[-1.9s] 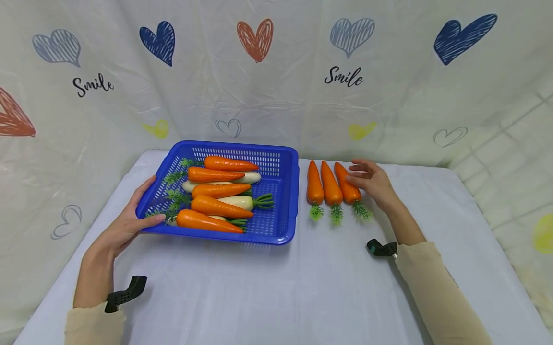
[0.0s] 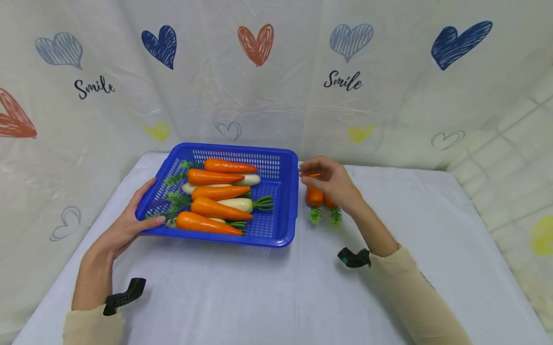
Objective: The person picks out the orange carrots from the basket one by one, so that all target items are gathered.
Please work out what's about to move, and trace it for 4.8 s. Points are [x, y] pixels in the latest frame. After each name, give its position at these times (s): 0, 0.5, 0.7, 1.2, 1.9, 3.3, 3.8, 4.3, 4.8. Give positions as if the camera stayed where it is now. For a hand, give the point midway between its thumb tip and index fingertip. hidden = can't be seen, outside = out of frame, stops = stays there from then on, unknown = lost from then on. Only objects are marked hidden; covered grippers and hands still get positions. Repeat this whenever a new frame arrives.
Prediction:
orange carrot with green leaves: [219, 209] [219, 209] [219, 209] [219, 209] [219, 209] [217, 209] [216, 208] [219, 192] [236, 180]
right hand: [309, 174] [295, 177] [287, 179] [271, 182] [252, 188] [234, 212] [233, 212] [238, 185] [256, 166]

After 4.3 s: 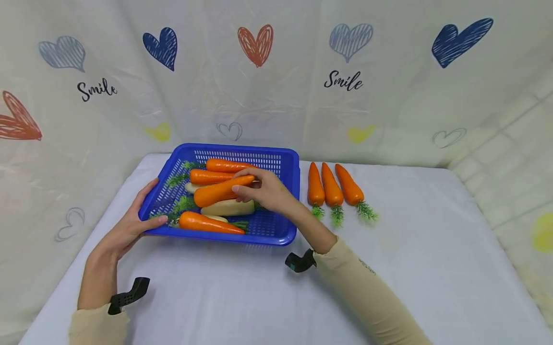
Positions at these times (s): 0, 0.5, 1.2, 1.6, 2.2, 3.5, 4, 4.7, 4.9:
orange carrot with green leaves: [221, 192] [237, 179] [274, 169] [293, 167] [317, 167] [361, 178] [376, 181] [388, 182] [383, 183]
right hand: [239, 185] [257, 166] [291, 138] [308, 135] [329, 133] [370, 148] [382, 153] [388, 155] [385, 157]

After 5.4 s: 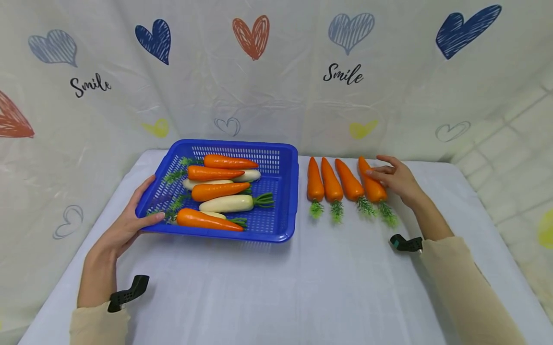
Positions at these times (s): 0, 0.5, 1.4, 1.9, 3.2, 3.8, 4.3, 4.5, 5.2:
right hand: [381, 164] [375, 172] [377, 171] [373, 174] [366, 166] [344, 164] [324, 167] [315, 168] [290, 175]

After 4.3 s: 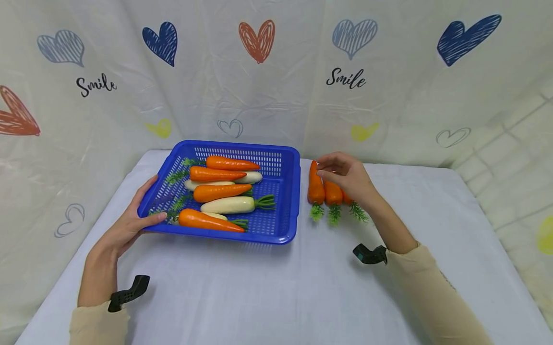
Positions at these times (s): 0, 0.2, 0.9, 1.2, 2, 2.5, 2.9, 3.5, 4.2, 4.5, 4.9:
orange carrot with green leaves: [207, 220] [207, 220] [207, 220] [207, 220] [207, 220] [207, 220] [207, 220] [207, 220] [204, 220] [206, 212] [221, 194]
right hand: [326, 169] [317, 170] [293, 177] [286, 178] [266, 183] [252, 190] [236, 203] [231, 222] [231, 222] [234, 209] [248, 182]

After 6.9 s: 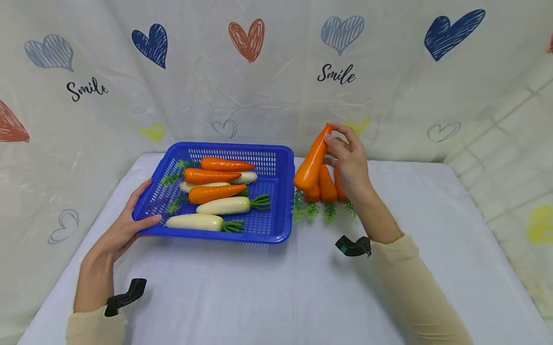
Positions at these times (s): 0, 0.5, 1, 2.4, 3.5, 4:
orange carrot with green leaves: [313, 161] [332, 162] [351, 163] [384, 172] [374, 189] [375, 189]
right hand: [334, 131] [355, 133] [373, 133] [397, 144] [382, 166] [381, 171]

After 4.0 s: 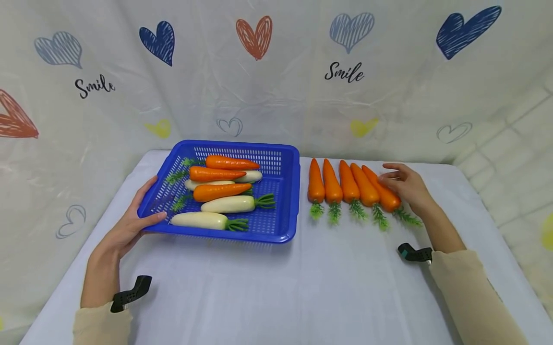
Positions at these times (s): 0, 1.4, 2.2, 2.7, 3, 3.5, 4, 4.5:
right hand: [388, 172] [385, 170] [355, 162] [334, 165] [325, 165] [305, 164] [284, 172] [268, 175]

